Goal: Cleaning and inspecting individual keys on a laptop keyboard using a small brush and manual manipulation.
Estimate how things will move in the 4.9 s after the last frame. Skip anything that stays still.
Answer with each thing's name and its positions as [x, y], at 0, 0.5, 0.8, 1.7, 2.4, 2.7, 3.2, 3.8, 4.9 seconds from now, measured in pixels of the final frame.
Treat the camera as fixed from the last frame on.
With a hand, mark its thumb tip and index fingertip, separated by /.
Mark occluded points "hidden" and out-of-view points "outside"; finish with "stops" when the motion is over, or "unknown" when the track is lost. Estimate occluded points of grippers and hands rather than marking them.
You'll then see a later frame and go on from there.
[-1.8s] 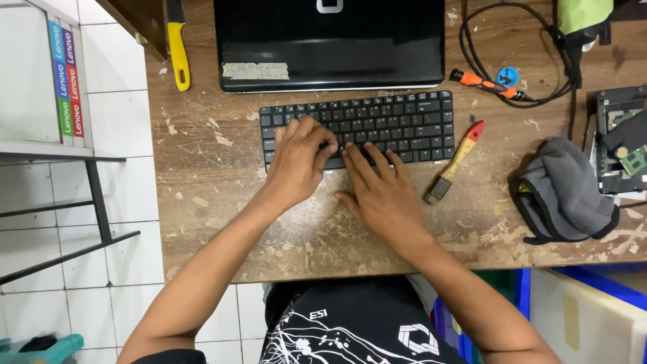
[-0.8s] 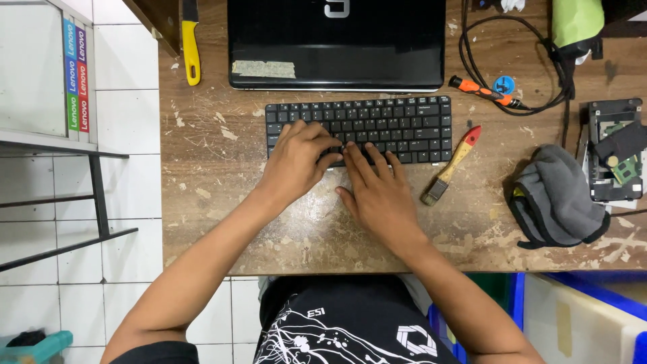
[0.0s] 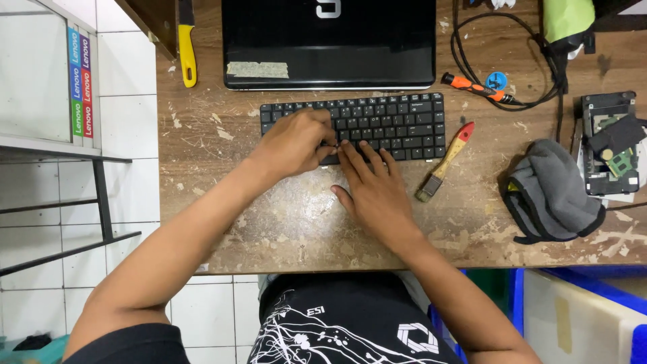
left hand: [328, 155]/[330, 153] [328, 159]/[329, 154] [329, 155]/[329, 154] [337, 149]/[341, 148] [333, 145]/[343, 145] [337, 149]/[339, 145] [329, 158]/[332, 149] [323, 159]/[324, 150] [322, 156]/[321, 144]
right hand: [332, 188]/[340, 153] [332, 189]/[340, 153] [333, 189]/[340, 154] [333, 190]/[345, 152] [332, 188]/[344, 150] [328, 189]/[341, 149] [328, 185]/[339, 150] [340, 150]/[343, 158] [331, 155]/[327, 143]

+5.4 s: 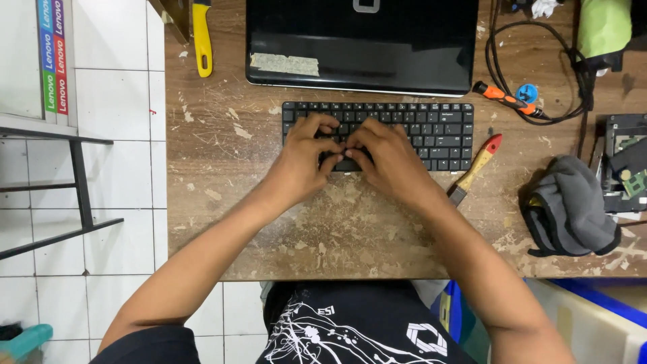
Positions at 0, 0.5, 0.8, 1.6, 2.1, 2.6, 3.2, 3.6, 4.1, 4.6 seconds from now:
small wooden brush with red tip: [474, 170] [474, 170] [474, 170] [475, 168] [439, 193] [415, 191] [413, 195] [445, 189] [438, 190] [429, 201]
small black keycap: [343, 150] [365, 146] [386, 177] [380, 199] stops
left hand: [339, 159]/[339, 156] [339, 159]/[341, 159] [338, 158]/[346, 153] [371, 202]/[374, 199] [366, 214]/[375, 209] [366, 215]/[374, 210] [364, 216]/[375, 211] [369, 217]/[380, 210] [365, 201]/[366, 203] [362, 201]/[363, 202]
right hand: [351, 153]/[349, 149] [362, 145]/[362, 143] [391, 181]/[388, 177] [465, 187]/[477, 185] [416, 194]/[415, 189] [399, 193]/[395, 191] [403, 194]/[390, 190] [417, 190]/[416, 186] [412, 188]/[423, 205] [405, 192]/[412, 197]

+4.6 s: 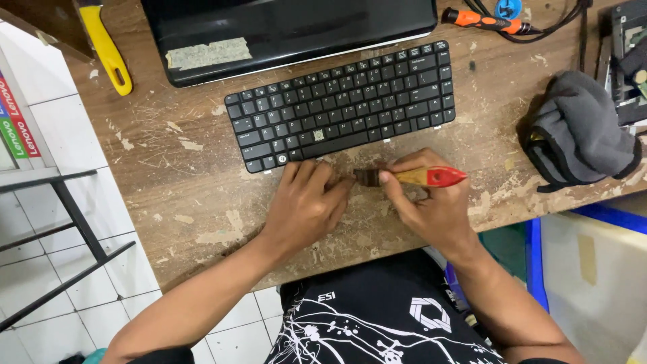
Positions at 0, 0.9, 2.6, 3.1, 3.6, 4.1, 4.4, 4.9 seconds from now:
small wooden brush with red tip: [410, 177] [339, 125] [392, 169] stops
small black keycap: [359, 176] [360, 177] hidden hidden hidden [313, 136] [316, 130] [309, 117]
left hand: [343, 187]/[344, 187] [347, 201]/[347, 195] [351, 183]/[356, 180] [349, 187]/[356, 185] [314, 142]/[312, 133] [303, 133]/[305, 142] [310, 134]/[309, 135] [308, 141]/[300, 121]
right hand: [383, 170]/[392, 174] [320, 129]/[321, 131] unknown

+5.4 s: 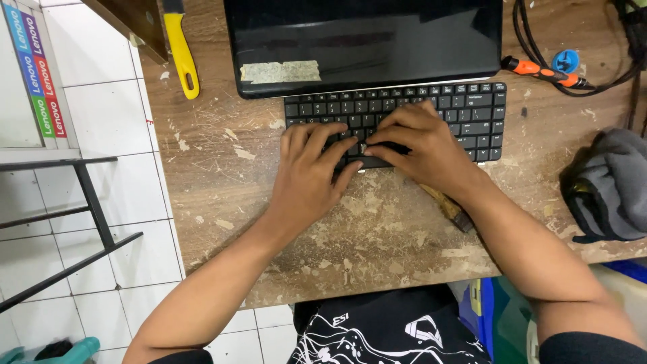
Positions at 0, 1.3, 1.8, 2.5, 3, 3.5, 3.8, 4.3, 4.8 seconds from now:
left hand: [356, 162]/[352, 142] [356, 162]/[352, 142] [356, 162]/[352, 145] [354, 166]/[359, 160] [356, 169]/[362, 162] [360, 162]/[351, 142] stops

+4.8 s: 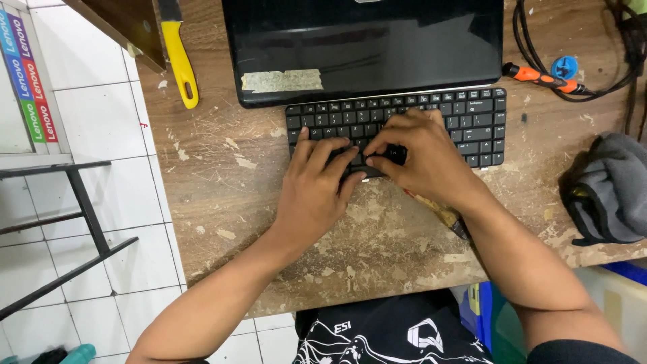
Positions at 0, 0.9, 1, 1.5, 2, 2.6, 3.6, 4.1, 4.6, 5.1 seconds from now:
small wooden brush with red tip: [435, 208] [435, 208] [435, 208] [435, 208] [435, 208] hidden [460, 223] [494, 245] [501, 231] [506, 220]
left hand: [363, 173]/[354, 151] [364, 171]/[355, 153] [362, 172]/[355, 153] [362, 173]/[358, 161] [364, 173]/[359, 153] [363, 174]/[359, 153] [357, 208]/[368, 168] [361, 200]/[364, 173] [384, 227]/[374, 188] [409, 227]/[382, 182]
right hand: [371, 163]/[371, 155] [382, 162]/[381, 164] [379, 165]/[384, 163] [368, 204]/[374, 172] [367, 201]/[372, 165] [376, 191]/[372, 164] [432, 229]/[442, 206] [460, 228]/[472, 219] [461, 215]/[469, 197] [463, 211]/[473, 196]

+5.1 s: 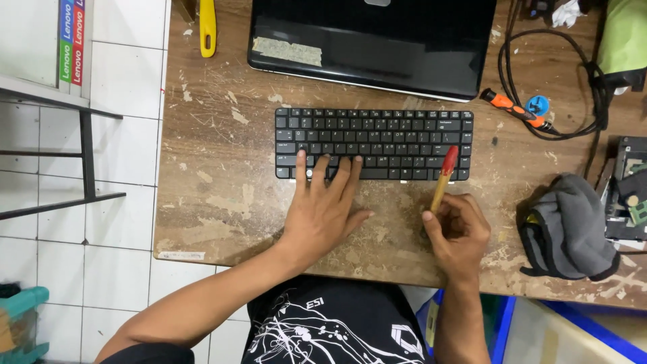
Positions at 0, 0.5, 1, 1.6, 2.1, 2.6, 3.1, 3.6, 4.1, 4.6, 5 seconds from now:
small wooden brush with red tip: [441, 188] [442, 188] [443, 193] [439, 198] [430, 201] [429, 199] [447, 179] [444, 186] [443, 187] [442, 188] [383, 175]
black laptop keyboard: [374, 145] [374, 145] [374, 145] [374, 145] [374, 145] [374, 145] [374, 151] [372, 155] stops
small black keycap: hidden hidden hidden hidden hidden hidden hidden hidden hidden [326, 167] [315, 178]
left hand: [372, 210]/[356, 163] [380, 208]/[354, 165] [365, 192]/[355, 151] [342, 162]/[339, 151] [340, 153]/[339, 152] [342, 157]/[338, 156] [340, 169]/[334, 165] [342, 167]/[334, 170] [329, 167]/[327, 169] [328, 172]/[330, 160] [327, 171]/[332, 165]
right hand: [424, 209]/[436, 197] [429, 209]/[437, 197] [427, 214]/[439, 201] [423, 217]/[437, 204] [418, 216]/[430, 203] [416, 217]/[427, 205] [423, 184]/[428, 175] [417, 191]/[426, 182] [418, 192]/[428, 183] [415, 185]/[424, 181] [353, 175]/[362, 169]

